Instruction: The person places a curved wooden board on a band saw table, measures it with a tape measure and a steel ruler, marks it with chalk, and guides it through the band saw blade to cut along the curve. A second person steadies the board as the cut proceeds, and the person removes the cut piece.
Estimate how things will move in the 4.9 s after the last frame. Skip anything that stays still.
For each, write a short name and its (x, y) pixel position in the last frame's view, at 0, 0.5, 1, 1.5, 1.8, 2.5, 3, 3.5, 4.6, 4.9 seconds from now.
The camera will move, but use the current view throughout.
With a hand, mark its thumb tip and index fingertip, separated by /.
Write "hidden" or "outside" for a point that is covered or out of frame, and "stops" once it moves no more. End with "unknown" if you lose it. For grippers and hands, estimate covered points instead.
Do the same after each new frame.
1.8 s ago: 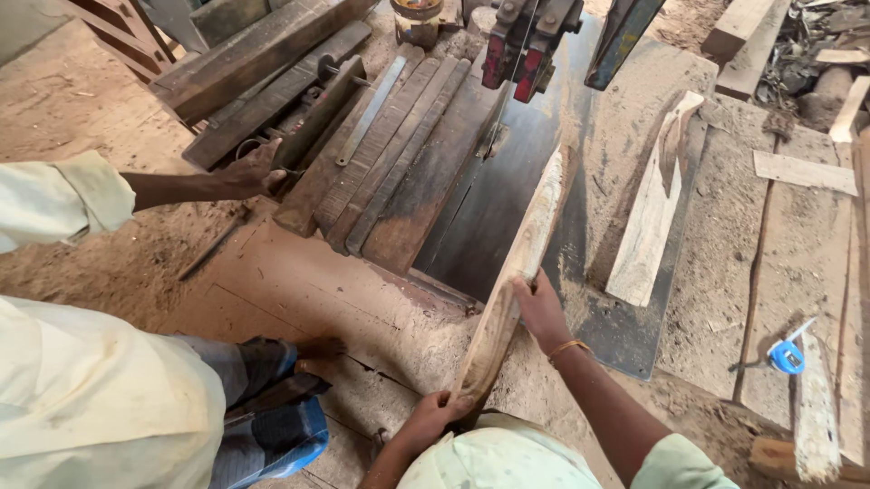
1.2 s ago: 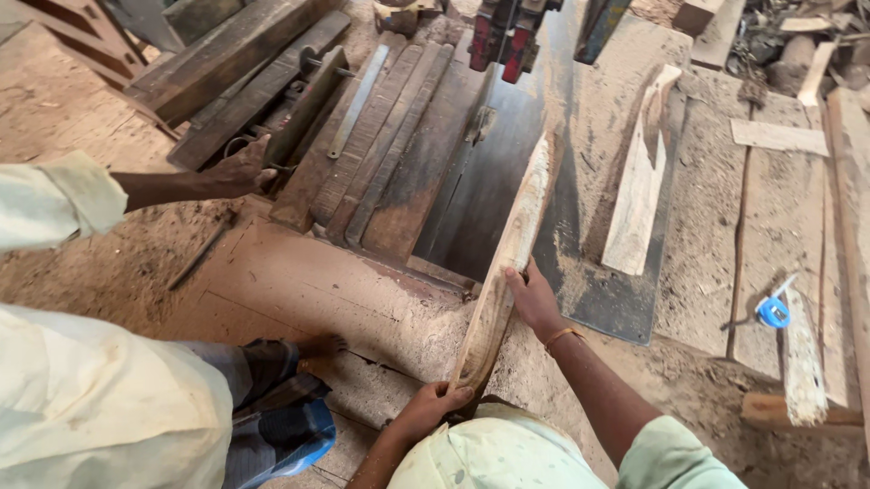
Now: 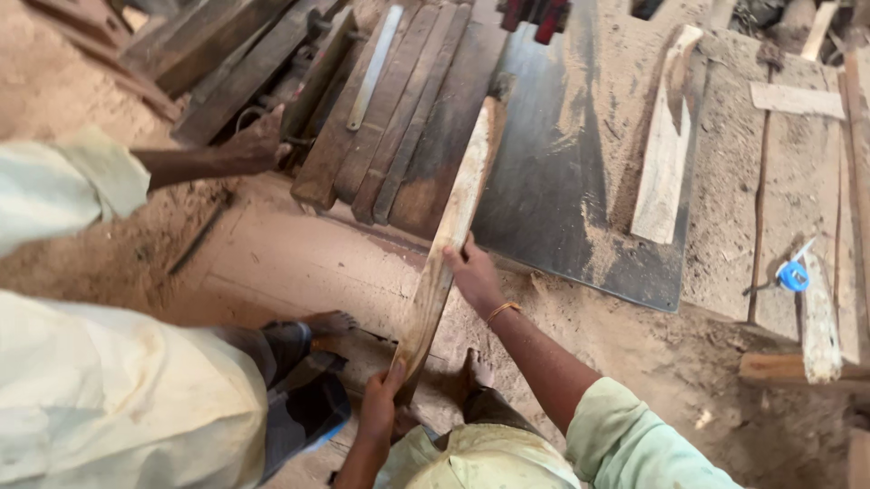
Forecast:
long pale curved wooden board: (446, 247) (458, 227) (458, 219) (460, 217) (486, 253) (492, 204) (492, 191) (493, 190) (502, 152) (506, 136)
left hand: (400, 359)/(403, 374) (418, 342)/(416, 354) (415, 332)/(402, 334) (424, 341)/(421, 334) (459, 386)/(444, 373) (467, 321)/(454, 302) (464, 304)/(450, 284) (460, 307)/(449, 287) (473, 261)/(459, 247) (475, 245)/(462, 237)
right hand: (446, 247)/(452, 239) (457, 229)/(455, 225) (460, 222)/(466, 211) (464, 225)/(470, 214) (483, 271)/(487, 256) (495, 226)/(501, 210) (496, 213)/(502, 198) (495, 215)/(504, 200) (504, 174)/(505, 160) (509, 159)/(508, 147)

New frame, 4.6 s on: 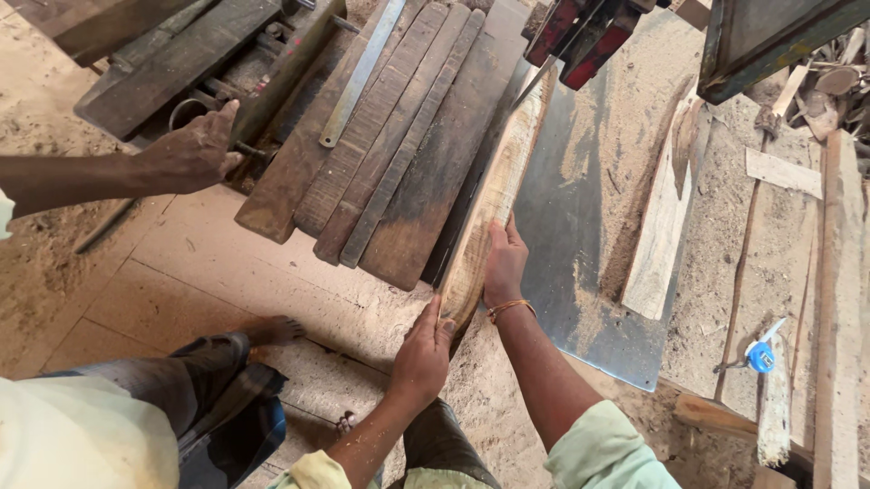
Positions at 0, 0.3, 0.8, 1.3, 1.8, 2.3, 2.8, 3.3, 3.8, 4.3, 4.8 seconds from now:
long pale curved wooden board: (496, 197) (503, 178) (509, 149) (488, 220) (500, 187) (509, 162) (515, 145) (519, 130) (521, 131) (525, 120) (530, 110)
left hand: (449, 321)/(433, 296) (453, 301)/(437, 283) (467, 261)/(447, 248) (438, 347)/(421, 323) (452, 304)/(435, 286) (465, 270)/(446, 257) (475, 246)/(456, 236) (480, 230)/(461, 221) (479, 226)/(462, 218) (483, 212)/(465, 206) (491, 194)/(472, 191)
right hand: (495, 222)/(496, 202) (502, 204)/(502, 187) (512, 173)/(507, 158) (488, 245)/(493, 225) (502, 207)/(498, 190) (514, 179)/(508, 164) (522, 160)/(516, 144) (527, 145)/(519, 131) (523, 170)/(506, 162) (528, 157)/(517, 147) (534, 140)/(518, 135)

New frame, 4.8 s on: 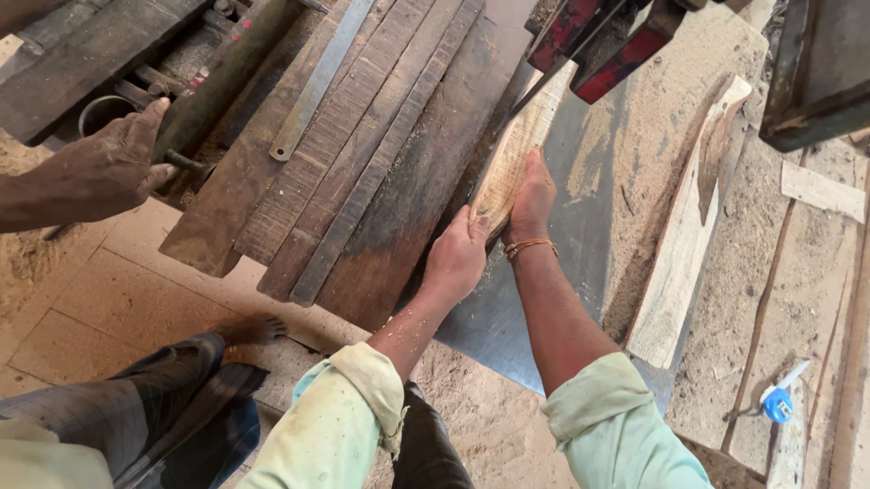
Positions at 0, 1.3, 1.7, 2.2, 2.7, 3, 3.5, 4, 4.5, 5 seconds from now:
long pale curved wooden board: (534, 115) (541, 102) (545, 92) (551, 83) (568, 134) (590, 221) (472, 350) (404, 324) (427, 303) (427, 298)
left hand: (482, 215)/(461, 206) (489, 213)/(466, 198) (477, 267)/(454, 233) (468, 279)/(452, 239) (467, 261)/(468, 225) (458, 260)/(464, 220) outside/(384, 451) (321, 468)/(324, 435) (345, 444)/(346, 419) (341, 433)/(344, 411)
right hand: (537, 151)/(519, 142) (556, 105)/(533, 97) (561, 92)/(536, 84) (579, 51)/(556, 51) (584, 81)/(578, 84) (585, 235)/(588, 218) (465, 374)/(480, 342) (416, 330)/(420, 304) (442, 303)/(428, 288) (440, 293)/(428, 276)

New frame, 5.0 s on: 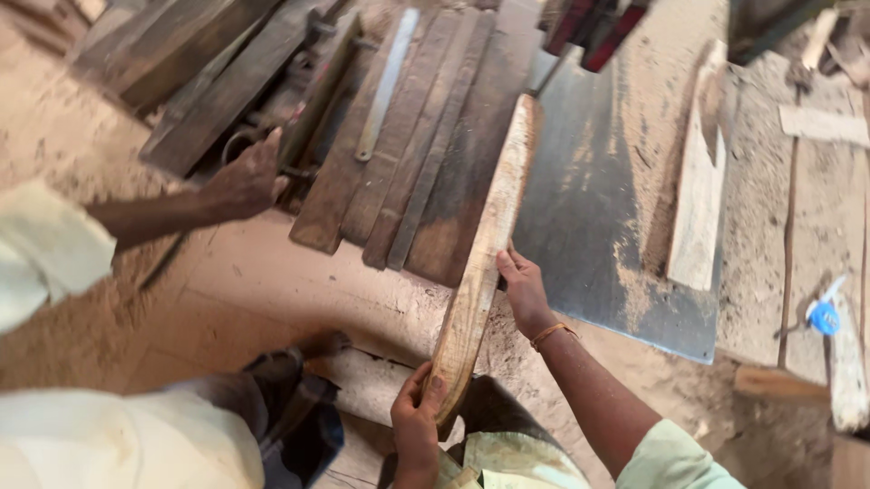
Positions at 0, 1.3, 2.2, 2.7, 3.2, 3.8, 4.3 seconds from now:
long pale curved wooden board: (489, 258) (496, 222) (504, 202) (509, 183) (508, 189) (510, 177) (515, 164)
left hand: (438, 377)/(434, 365) (433, 338)/(434, 331) (427, 307)/(410, 310) (430, 285)/(409, 297) (458, 352)/(453, 315) (462, 330)/(456, 302) (469, 303)/(468, 281)
right hand: (500, 251)/(486, 242) (510, 221)/(494, 220) (521, 195)/(502, 192) (525, 180)/(508, 177) (506, 233)/(502, 213) (508, 217)/(497, 202) (520, 198)/(505, 187)

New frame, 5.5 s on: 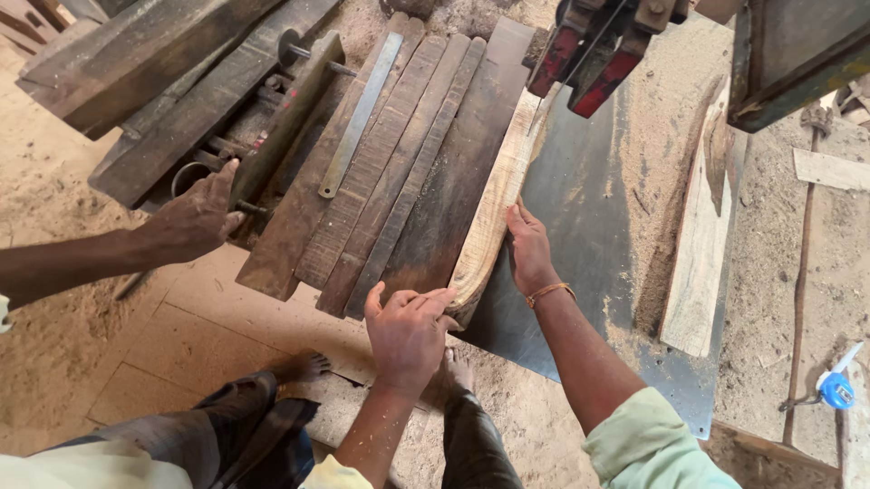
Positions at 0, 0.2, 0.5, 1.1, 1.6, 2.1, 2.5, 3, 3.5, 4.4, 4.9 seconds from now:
long pale curved wooden board: (504, 183) (508, 178) (513, 168) (520, 146) (526, 128) (523, 132) (531, 101) (527, 100) (530, 121) stops
left hand: (453, 316)/(452, 292) (455, 315)/(451, 288) (455, 311)/(451, 283) (463, 286)/(462, 257) (472, 270)/(470, 241) (457, 240)/(474, 227) (469, 219)/(482, 215) (474, 208)/(493, 200) (480, 207)/(491, 191) (485, 175)/(499, 166) (491, 166)/(502, 154)
right hand: (512, 204)/(500, 189) (507, 213)/(497, 197) (451, 330)/(490, 267) (466, 301)/(494, 245) (472, 284)/(486, 233) (479, 269)/(496, 216) (486, 252)/(494, 208) (494, 244)/(495, 206) (490, 237)/(506, 188) (535, 207)/(520, 160) (537, 194)/(524, 150)

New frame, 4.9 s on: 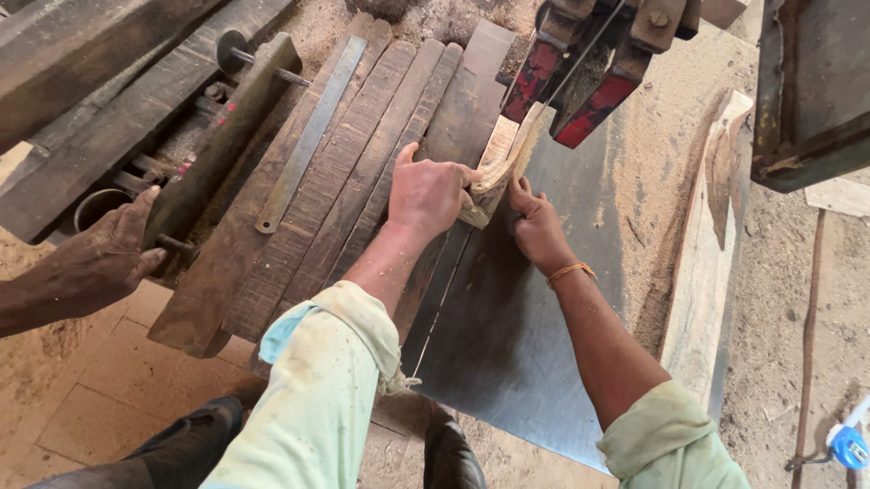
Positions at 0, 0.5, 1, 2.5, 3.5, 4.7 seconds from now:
long pale curved wooden board: (506, 141) (506, 138) (507, 138) (516, 117) (534, 122) (599, 320)
left hand: (465, 191)/(478, 178) (470, 182)/(483, 165) (476, 172)/(488, 154) (396, 341)/(393, 323) (388, 339)/(390, 320) outside
right hand: (520, 220)/(505, 171) (524, 209)/(508, 160) (527, 197)/(511, 149) (500, 72)/(499, 82) (537, 34)/(539, 27) (572, 453)/(591, 392)

